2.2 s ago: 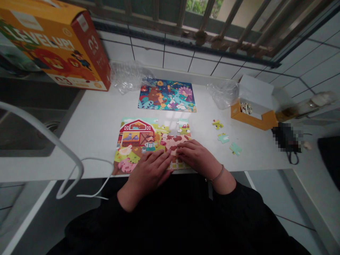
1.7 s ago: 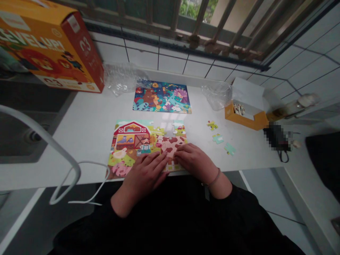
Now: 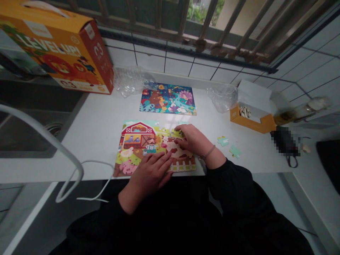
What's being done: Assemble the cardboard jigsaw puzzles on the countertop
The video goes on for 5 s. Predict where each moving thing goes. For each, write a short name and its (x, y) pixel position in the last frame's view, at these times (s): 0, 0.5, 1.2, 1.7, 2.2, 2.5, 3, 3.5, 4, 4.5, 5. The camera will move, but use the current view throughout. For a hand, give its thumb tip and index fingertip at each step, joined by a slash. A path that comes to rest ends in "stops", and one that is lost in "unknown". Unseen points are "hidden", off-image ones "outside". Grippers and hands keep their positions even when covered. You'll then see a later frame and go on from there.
mint and green puzzle piece: (223, 141) (223, 141) (222, 139) (208, 136) (203, 136) (202, 132) (164, 126) (158, 126) stops
right hand: (177, 139)/(174, 131) (177, 139)/(172, 139) (216, 140)/(223, 134) (215, 140)/(212, 129) (203, 141)/(202, 132) (203, 137)/(203, 129) (167, 129)/(163, 125) (164, 127)/(158, 125) (164, 129)/(161, 129) (193, 135)/(189, 129) (234, 154)/(233, 146)

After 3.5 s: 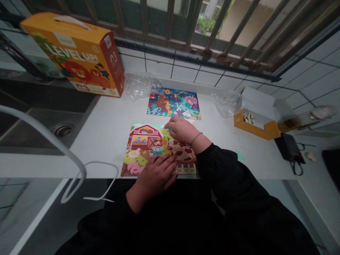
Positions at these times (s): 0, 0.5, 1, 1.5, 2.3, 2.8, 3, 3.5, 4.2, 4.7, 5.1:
mint sky puzzle piece: (240, 156) (240, 156) (240, 156) (241, 156) (226, 160) (226, 160) (223, 156) (185, 132) (180, 128) hidden hidden
left hand: (176, 173)/(179, 164) (176, 173)/(179, 163) (175, 173)/(179, 163) (175, 172)/(180, 162) (175, 172)/(179, 163) (175, 172)/(180, 163) (175, 172)/(179, 163) (175, 173)/(179, 163) (175, 172)/(179, 163) (151, 158)/(151, 143) (148, 161)/(149, 144)
right hand: (171, 130)/(165, 128) (170, 132)/(167, 131) (198, 139)/(194, 133) (239, 159)/(237, 151) (233, 154)/(230, 149) (226, 165)/(224, 157) (221, 161)/(221, 152) (182, 136)/(180, 131) (178, 136)/(174, 130) (172, 142)/(172, 126) (190, 118)/(195, 108)

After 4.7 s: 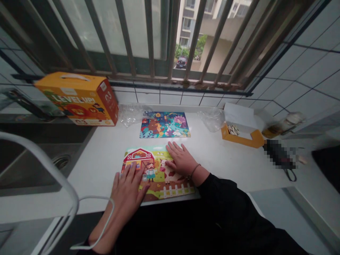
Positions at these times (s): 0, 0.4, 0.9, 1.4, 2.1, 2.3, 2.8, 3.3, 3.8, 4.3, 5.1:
farm jigsaw puzzle: (158, 172) (158, 172) (158, 172) (158, 172) (183, 171) (197, 166) (199, 147) (195, 133) (192, 126) stops
blue animal jigsaw puzzle: (165, 125) (165, 125) (155, 126) (144, 126) stops
left hand: (146, 183)/(146, 167) (143, 187)/(143, 168) (144, 191)/(144, 170) (146, 197)/(146, 172) (174, 197)/(174, 172) (191, 190)/(188, 166) (196, 164)/(193, 151) (180, 163)/(181, 155) (171, 169)/(174, 162) stops
right hand: (165, 163)/(165, 148) (181, 137)/(185, 127) (172, 138)/(173, 128) (163, 139)/(162, 129) (207, 143)/(205, 144) (218, 152)/(216, 153) (202, 166)/(199, 157) (198, 145)/(195, 140) (196, 137)/(192, 132) (215, 127)/(214, 127) (225, 131)/(231, 125)

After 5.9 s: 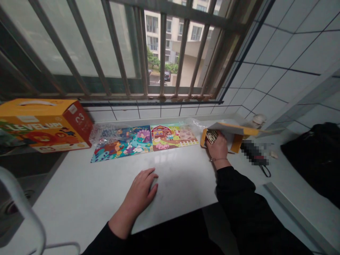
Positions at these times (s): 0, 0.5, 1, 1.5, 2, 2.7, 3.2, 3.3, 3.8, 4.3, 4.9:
open orange box with white lid: (226, 137) (219, 131) stops
stack of colourful puzzle pieces: (212, 137) (223, 129) (181, 150) (144, 174) (148, 169) (146, 171) (144, 170) (143, 170) (147, 172) stops
left hand: (155, 184)/(158, 178) (155, 184)/(158, 178) (157, 183)/(155, 170) (151, 183)/(149, 162) (137, 171)/(142, 156) (152, 182)/(149, 161) (149, 175)/(145, 160) (149, 175)/(146, 160) (151, 190)/(147, 160) (155, 190)/(151, 159) (153, 192)/(147, 158)
right hand: (208, 141)/(216, 133) (217, 132)/(227, 122) (177, 158)/(181, 140) (144, 184)/(142, 166) (151, 175)/(149, 159) (149, 179)/(147, 161) (147, 177)/(144, 163) (146, 179)/(143, 163) (145, 181)/(150, 164) (146, 182)/(149, 160) (145, 183)/(147, 165)

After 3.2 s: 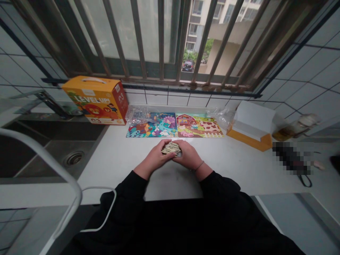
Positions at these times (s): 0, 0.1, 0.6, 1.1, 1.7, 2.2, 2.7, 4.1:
stack of colourful puzzle pieces: (171, 149) (171, 149) (174, 151) (177, 151) (176, 152) (175, 151) (174, 151) (181, 151)
left hand: (175, 154)/(172, 141) (176, 154)/(172, 141) (177, 167)/(174, 141) (178, 169)/(178, 141) (178, 169)/(174, 139) (177, 169)/(172, 138) (176, 167)/(174, 139) (175, 159)/(179, 143)
right hand: (172, 156)/(171, 144) (171, 158)/(170, 143) (171, 159)/(175, 145) (172, 160)/(175, 142) (171, 161)/(173, 145) (170, 161)/(174, 144) (173, 152)/(175, 145) (193, 148)/(191, 140)

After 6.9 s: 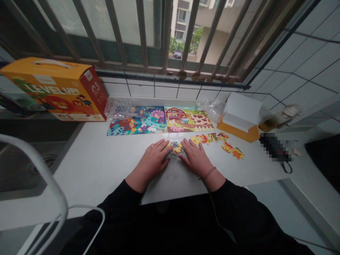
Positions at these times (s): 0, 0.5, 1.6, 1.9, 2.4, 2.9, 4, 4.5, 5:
stack of colourful puzzle pieces: (176, 148) (174, 147) (166, 149) (161, 149) (155, 151) (152, 152) (149, 154) (150, 155) (158, 155)
left hand: (167, 159)/(174, 147) (165, 156)/(171, 147) (158, 153)/(159, 142) (153, 156)/(152, 142) (136, 155)/(131, 142) (121, 152)/(107, 140) (127, 156)/(125, 147) (110, 176)/(112, 164) (152, 175)/(154, 158)
right hand: (179, 156)/(180, 142) (183, 153)/(181, 143) (178, 154)/(179, 141) (173, 160)/(172, 145) (176, 155)/(169, 149) (174, 154)/(172, 143) (166, 158)/(167, 146) (163, 167)/(158, 153) (170, 182)/(161, 170)

